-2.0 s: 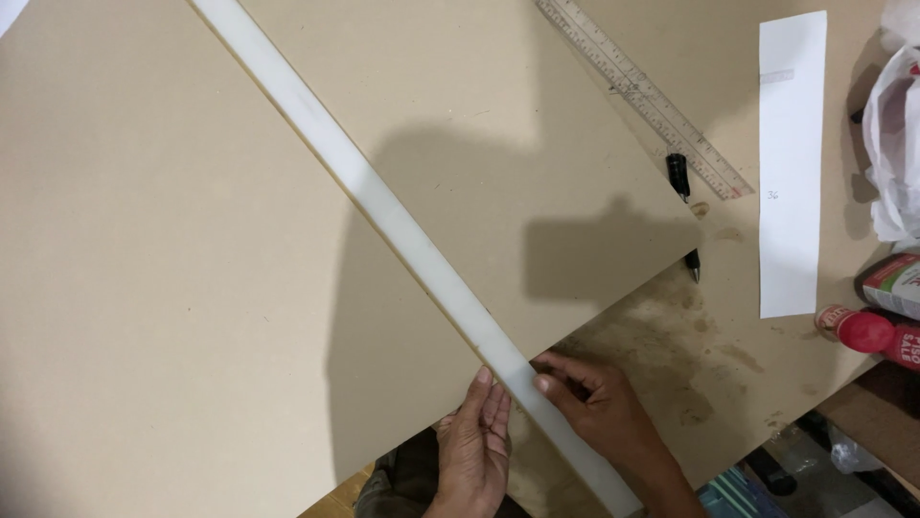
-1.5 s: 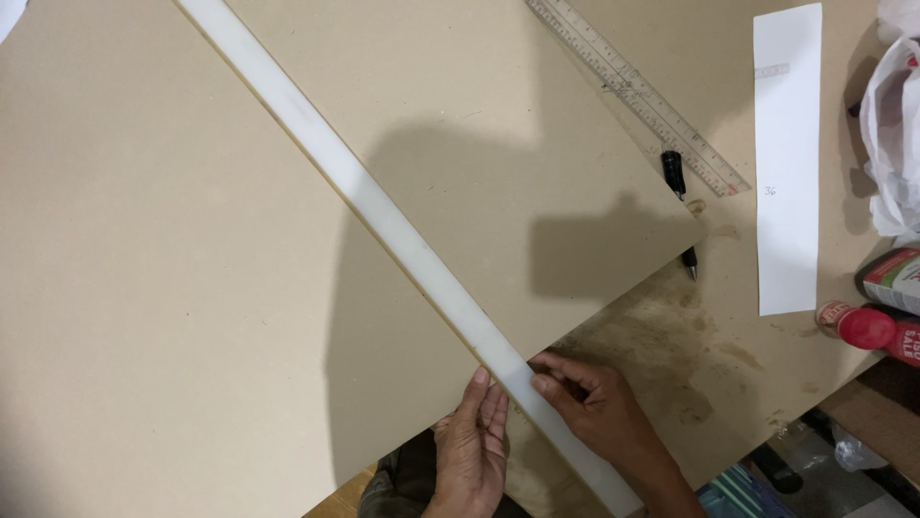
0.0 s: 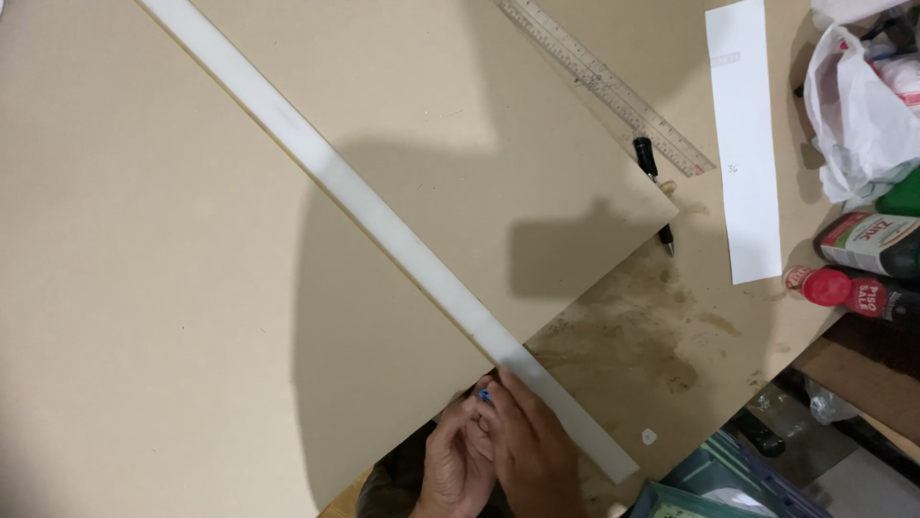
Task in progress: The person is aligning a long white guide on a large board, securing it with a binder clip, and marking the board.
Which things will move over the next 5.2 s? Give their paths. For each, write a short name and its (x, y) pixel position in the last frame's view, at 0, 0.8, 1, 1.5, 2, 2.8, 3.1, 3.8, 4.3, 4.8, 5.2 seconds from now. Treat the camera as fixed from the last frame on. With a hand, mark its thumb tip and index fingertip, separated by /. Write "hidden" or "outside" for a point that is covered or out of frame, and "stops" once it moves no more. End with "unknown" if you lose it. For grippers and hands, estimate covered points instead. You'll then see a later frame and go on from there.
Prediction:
long white guide strip: (345, 187) (345, 187) (345, 187) (345, 187) (345, 187) (345, 187) (345, 173) (328, 149) stops
blue binder clip: (483, 394) (492, 410) (493, 413) (500, 408) (484, 379) (481, 368) stops
left hand: (471, 396)/(488, 390) (483, 408)/(485, 389) (482, 410)/(482, 395) (453, 407)/(463, 411) (439, 391)/(476, 390) (471, 433)/(469, 419) (476, 390)/(501, 310) (477, 373)/(497, 313) stops
right hand: (485, 411)/(492, 383) (503, 421)/(509, 417) (498, 427)/(498, 454) (511, 422)/(494, 441) (494, 399)/(479, 421) (493, 386)/(476, 413) (492, 385)/(473, 406) (490, 385)/(475, 417) (491, 385)/(469, 403) (491, 384)/(471, 414) (493, 384)/(472, 410)

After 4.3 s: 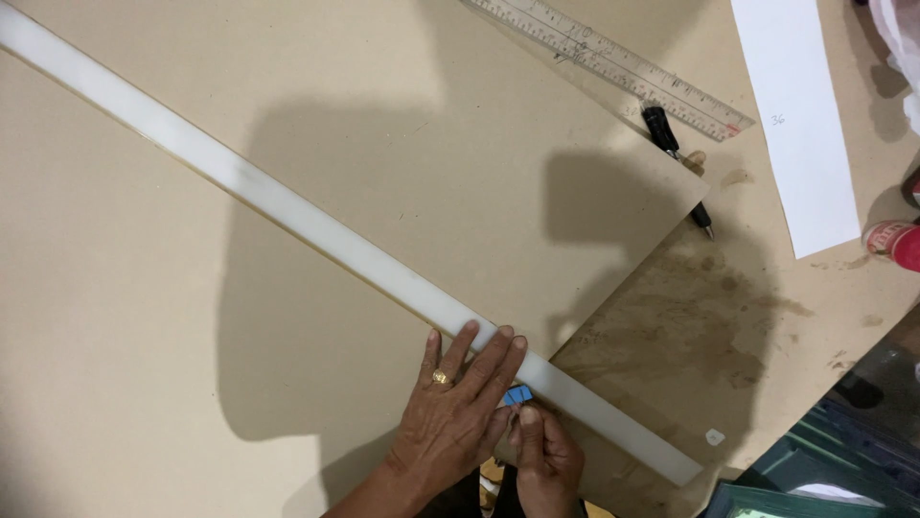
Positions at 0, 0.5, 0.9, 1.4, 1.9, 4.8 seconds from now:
long white guide strip: (298, 211) (295, 216) (297, 213) (311, 226) (322, 224) (325, 237)
left hand: (510, 405)/(521, 344) (507, 405)/(521, 343) (507, 405)/(521, 343) (514, 405)/(525, 346) (509, 409)/(527, 344) (494, 364)/(487, 331)
right hand: (530, 409)/(511, 428) (531, 406)/(515, 441) (533, 407)/(515, 436) (533, 409)/(518, 439) (534, 409)/(527, 440) (582, 433)/(604, 401)

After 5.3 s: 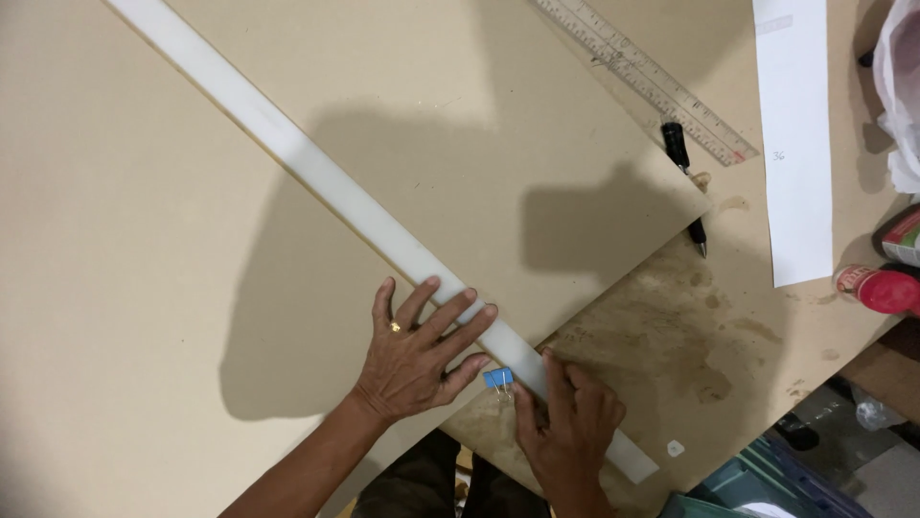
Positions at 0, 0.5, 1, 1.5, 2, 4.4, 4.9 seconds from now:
long white guide strip: (331, 183) (328, 174) (333, 179) (327, 174) (294, 151) (255, 98) (255, 98)
left hand: (489, 353)/(492, 310) (492, 353)/(492, 310) (491, 352)/(486, 312) (464, 325)/(452, 297) (342, 196)/(268, 119) outside outside
right hand: (516, 381)/(549, 352) (517, 381)/(549, 355) (518, 382)/(556, 355) (560, 363)/(581, 337) (700, 237)/(708, 210) unknown

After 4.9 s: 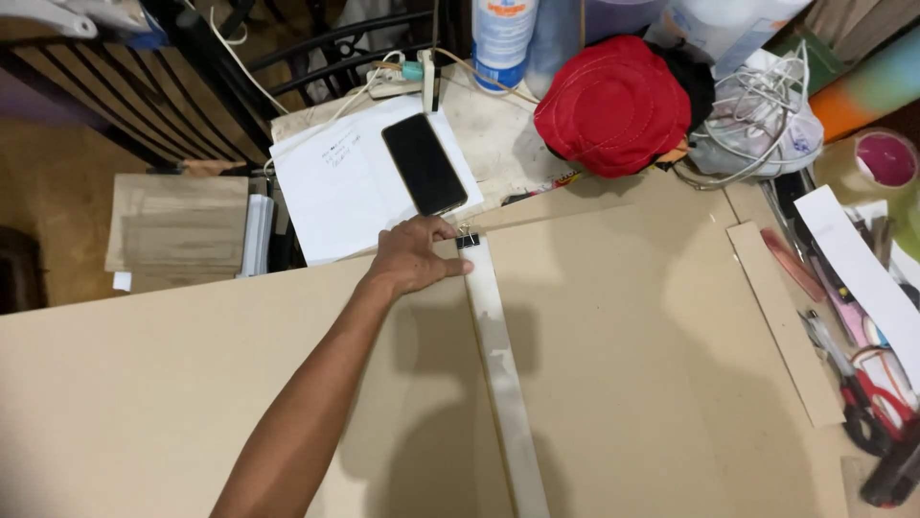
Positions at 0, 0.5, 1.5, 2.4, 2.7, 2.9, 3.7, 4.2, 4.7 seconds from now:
long white guide strip: (519, 453) (519, 453) (516, 425) (517, 428) stops
left hand: (469, 269)/(452, 239) (461, 258)/(453, 239) (469, 223)/(462, 241) (468, 225)/(464, 236) stops

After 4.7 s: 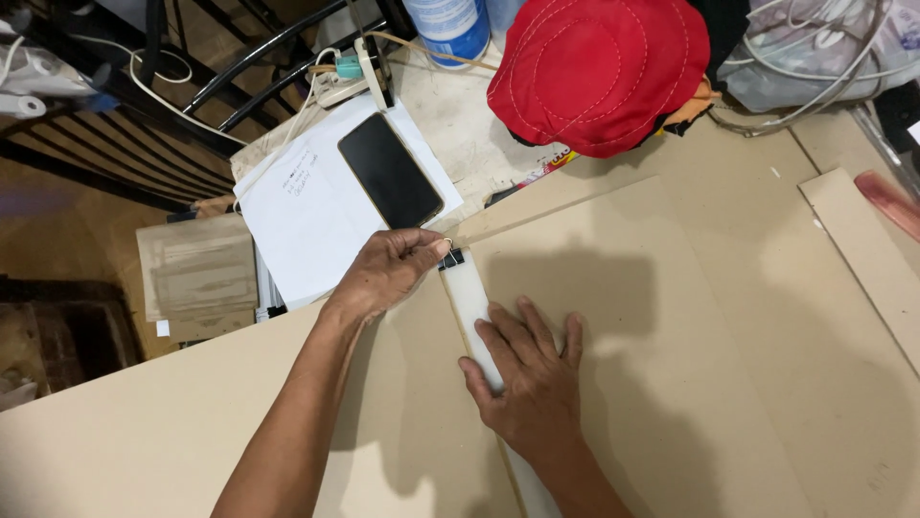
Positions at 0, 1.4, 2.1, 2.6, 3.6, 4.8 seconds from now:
long white guide strip: (532, 492) (539, 509) outside outside outside outside
left hand: (447, 245)/(450, 248) (510, 420)/(477, 307) (530, 472)/(488, 335) outside outside outside
right hand: (466, 355)/(480, 330) (532, 355)/(507, 331) outside outside outside outside

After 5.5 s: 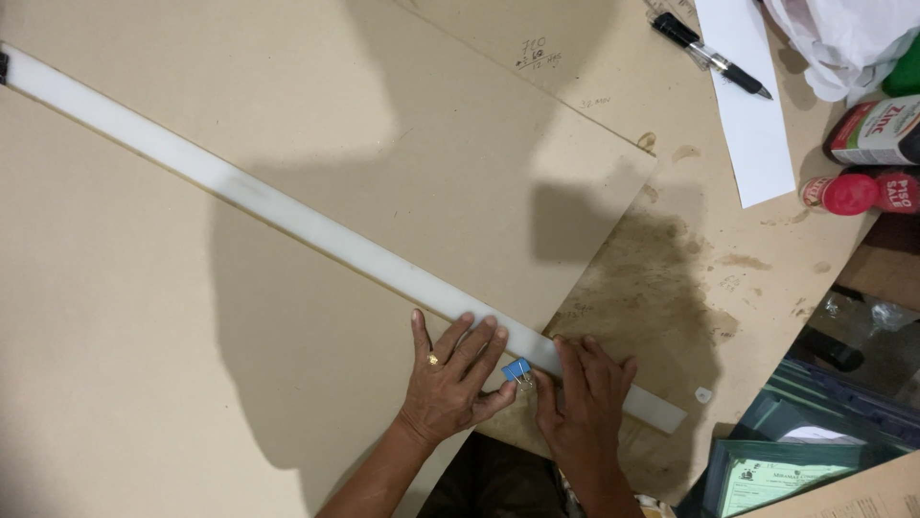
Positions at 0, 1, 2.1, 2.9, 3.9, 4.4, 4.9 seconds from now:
left hand: (518, 375)/(505, 333) (517, 375)/(505, 334) (511, 375)/(479, 288) (513, 371)/(482, 291) (481, 352)/(477, 309) (503, 332)/(474, 315) (486, 328)/(458, 301)
right hand: (538, 368)/(558, 343) (537, 374)/(565, 338) (536, 369)/(548, 334) (539, 368)/(548, 336) (547, 386)/(567, 346) (588, 387)/(607, 362) (603, 365)/(619, 329)

